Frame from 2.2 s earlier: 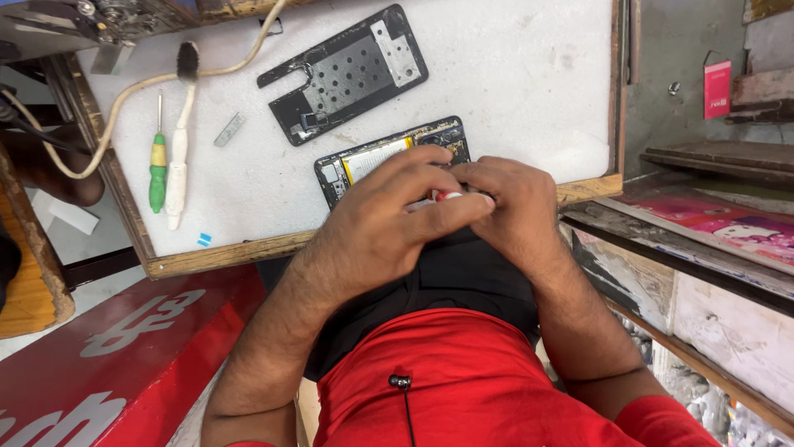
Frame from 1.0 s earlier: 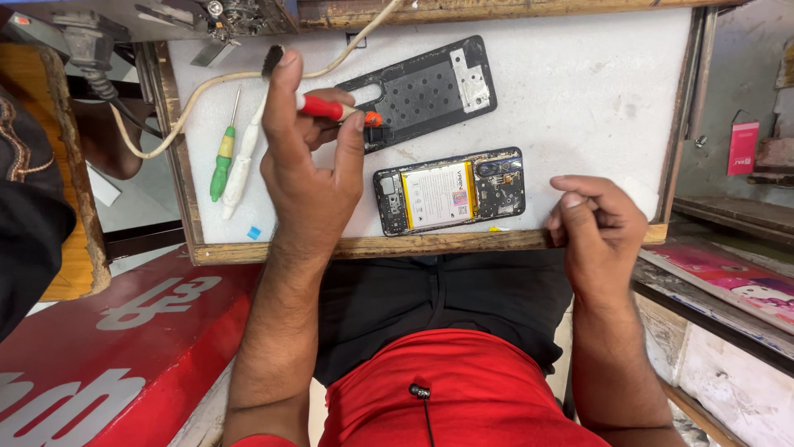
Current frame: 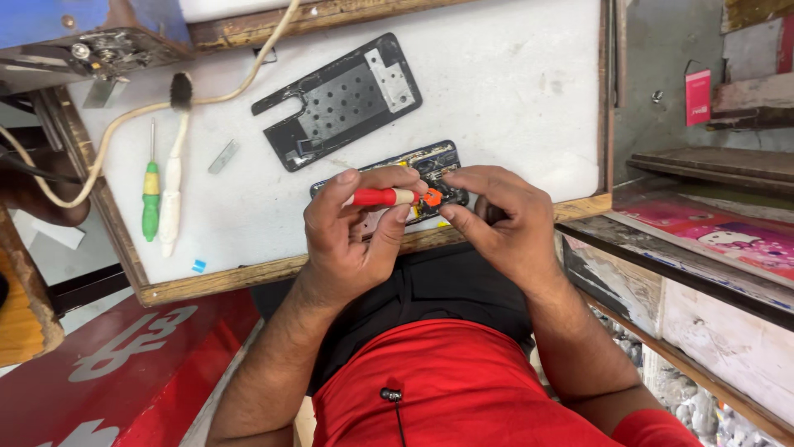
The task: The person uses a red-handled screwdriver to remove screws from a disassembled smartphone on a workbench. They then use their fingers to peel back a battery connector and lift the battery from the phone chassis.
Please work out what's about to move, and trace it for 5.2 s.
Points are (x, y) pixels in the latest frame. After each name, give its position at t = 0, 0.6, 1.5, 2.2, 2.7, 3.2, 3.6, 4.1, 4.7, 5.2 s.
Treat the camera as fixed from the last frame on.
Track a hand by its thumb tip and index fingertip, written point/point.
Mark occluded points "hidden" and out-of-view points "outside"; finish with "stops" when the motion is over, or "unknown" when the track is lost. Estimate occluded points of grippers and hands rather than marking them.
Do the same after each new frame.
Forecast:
red-handled screwdriver: (385, 197) (395, 203) (362, 172) (369, 172) (375, 177) (375, 166) (391, 173) (444, 195) (465, 209) (476, 202)
left hand: (403, 209)/(357, 174) (412, 213)/(374, 182) (381, 176)/(340, 155) (389, 176)/(353, 153) (393, 181)/(358, 155) (391, 170)/(359, 147) (406, 178)/(378, 146) (450, 203)/(447, 181) (475, 226)/(507, 217) (481, 219)/(515, 202)
right hand: (446, 210)/(452, 179) (450, 207)/(454, 196) (443, 206)/(446, 168) (438, 202)/(439, 165) (430, 194)/(432, 166) (455, 186)/(453, 155) (496, 203)/(481, 192) (488, 210)/(475, 184) (477, 206)/(469, 187) (460, 223)/(471, 205)

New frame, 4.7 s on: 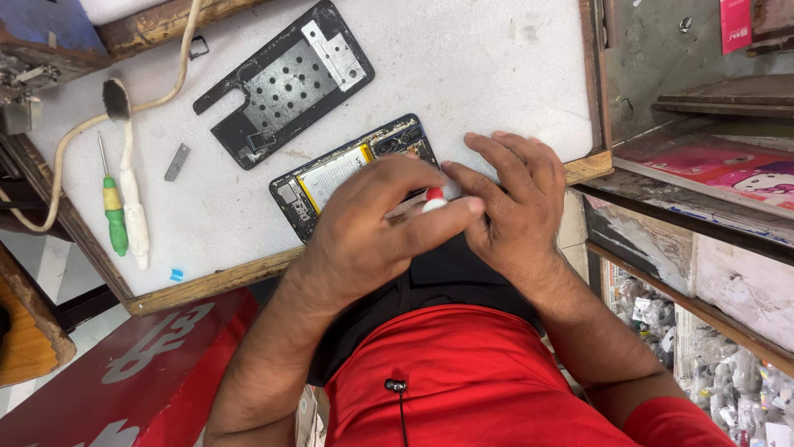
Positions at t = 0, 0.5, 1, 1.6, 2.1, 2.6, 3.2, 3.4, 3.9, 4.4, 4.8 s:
red-handled screwdriver: (434, 196) (446, 186) (458, 188) (432, 175) hidden hidden (167, 177) (189, 188) (180, 173) (192, 170) (318, 57)
left hand: (452, 212)/(478, 203) (456, 204)/(486, 184) (464, 208)/(496, 187) (454, 206)/(490, 180) (447, 193)/(482, 169) (445, 191)/(481, 166) (205, 175)/(93, 161) (225, 179)/(131, 163) (216, 162)/(119, 154) (240, 160)/(138, 153) (350, 73)/(286, 13)
right hand: (463, 184)/(451, 165) (445, 205)/(456, 185) (448, 210)/(450, 180) (454, 197)/(452, 173) (444, 192)/(444, 173) (443, 195)/(446, 176) (455, 212)/(442, 196) (462, 200)/(450, 187) (465, 178)/(455, 167) stops

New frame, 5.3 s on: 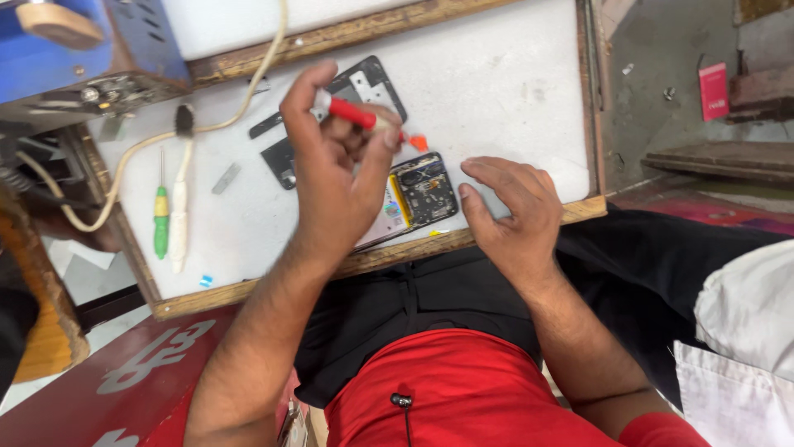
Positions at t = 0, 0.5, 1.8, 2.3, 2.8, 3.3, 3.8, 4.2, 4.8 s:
red-handled screwdriver: (360, 117) (401, 163) (415, 195) (388, 190) (365, 166) (377, 164) (383, 158) (389, 158) (436, 141)
left hand: (385, 130)/(335, 81) (425, 178)/(383, 126) (445, 200)/(401, 170) (418, 189)/(369, 170) (395, 165)/(347, 140) (408, 167)/(367, 140) (413, 163)/(373, 131) (414, 161)/(381, 131) (435, 171)/(457, 144)
right hand: (466, 187)/(467, 169) (458, 198)/(467, 188) (457, 199)/(468, 194) (452, 198)/(463, 170) (441, 196)/(444, 172) (443, 194)/(442, 171) (441, 194)/(440, 171) (440, 193)/(439, 170) (443, 195)/(449, 176)

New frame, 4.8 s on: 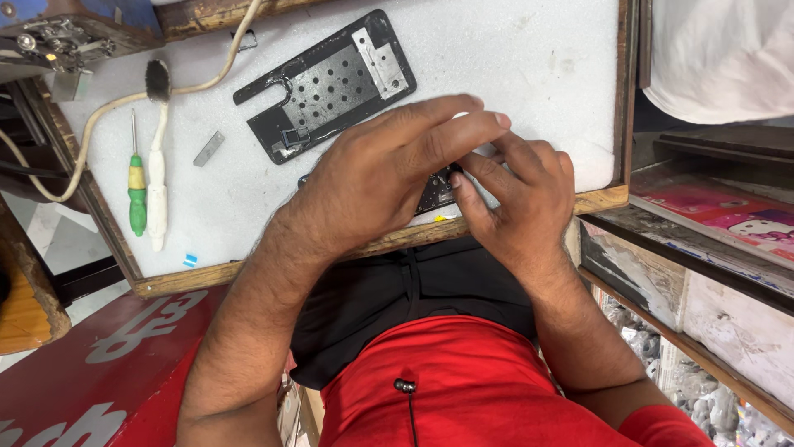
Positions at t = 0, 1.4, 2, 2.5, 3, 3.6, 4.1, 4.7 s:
red-handled screwdriver: (459, 119) hidden (445, 142) (445, 142) (261, 128) (216, 100) (199, 111) (201, 131)
left hand: (454, 152)/(486, 125) (463, 150)/(491, 119) (460, 163)/(493, 142) (454, 165)/(492, 141) (304, 128)/(207, 103) (260, 107)/(168, 75) (238, 104)/(134, 75) (247, 112)/(163, 93)

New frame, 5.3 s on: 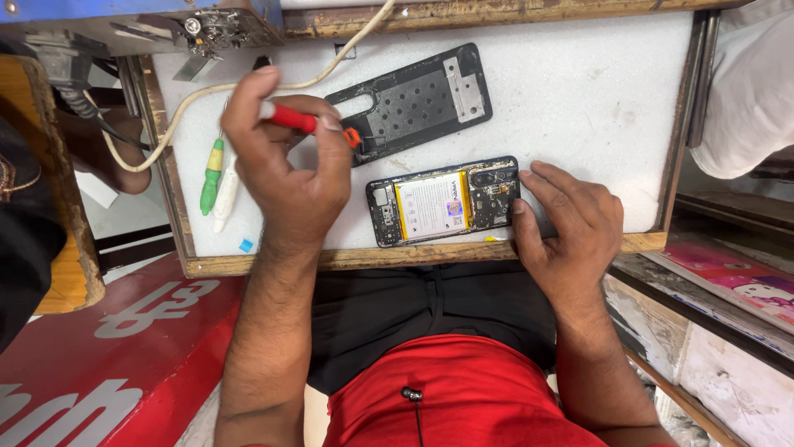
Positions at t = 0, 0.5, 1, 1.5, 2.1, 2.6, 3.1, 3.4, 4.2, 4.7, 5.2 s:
red-handled screwdriver: (301, 122) (327, 125) (406, 129) (414, 131) (427, 145) (490, 185) (494, 182) (490, 174) (492, 177) (493, 178) (443, 179)
left hand: (327, 117)/(280, 85) (350, 129)/(308, 87) (434, 138)/(389, 88) (441, 141)/(397, 82) (449, 151)/(412, 107) (500, 198)/(530, 196) (499, 194)/(541, 186) (490, 193)/(535, 179) (488, 187)/(529, 178) (503, 195)/(539, 180) (502, 190)/(540, 177)

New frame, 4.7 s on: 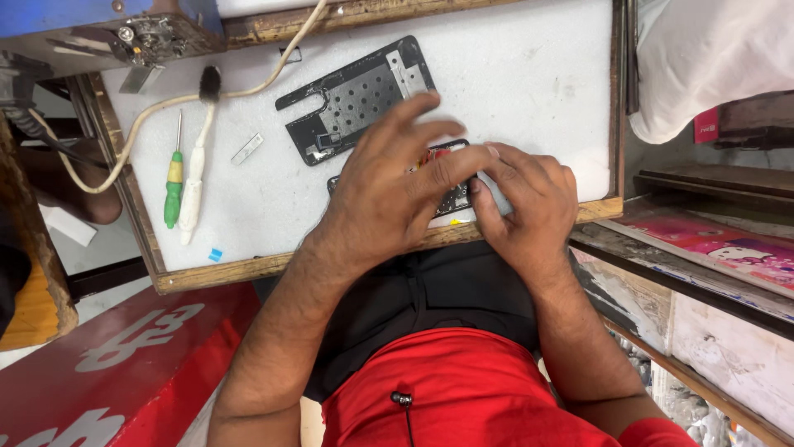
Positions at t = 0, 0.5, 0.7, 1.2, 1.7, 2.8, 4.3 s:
red-handled screwdriver: (439, 153) (389, 158) (369, 161) (316, 167) (363, 187) (327, 220) (265, 124)
opened smartphone with exposed battery: (404, 187) (404, 187) (404, 187) (404, 187) (404, 192) (473, 164) (441, 165)
left hand: (453, 169)/(480, 147) (451, 165)/(479, 143) (442, 152)/(471, 131) (337, 178)/(318, 121) (382, 210)/(360, 157) (345, 219)/(351, 190) (299, 124)/(223, 84)
right hand: (478, 182)/(481, 155) (478, 181)/(480, 156) (477, 180)/(479, 155) (460, 213)/(471, 156) (459, 220)/(470, 161) (452, 138)/(427, 107) (458, 131)/(455, 122)

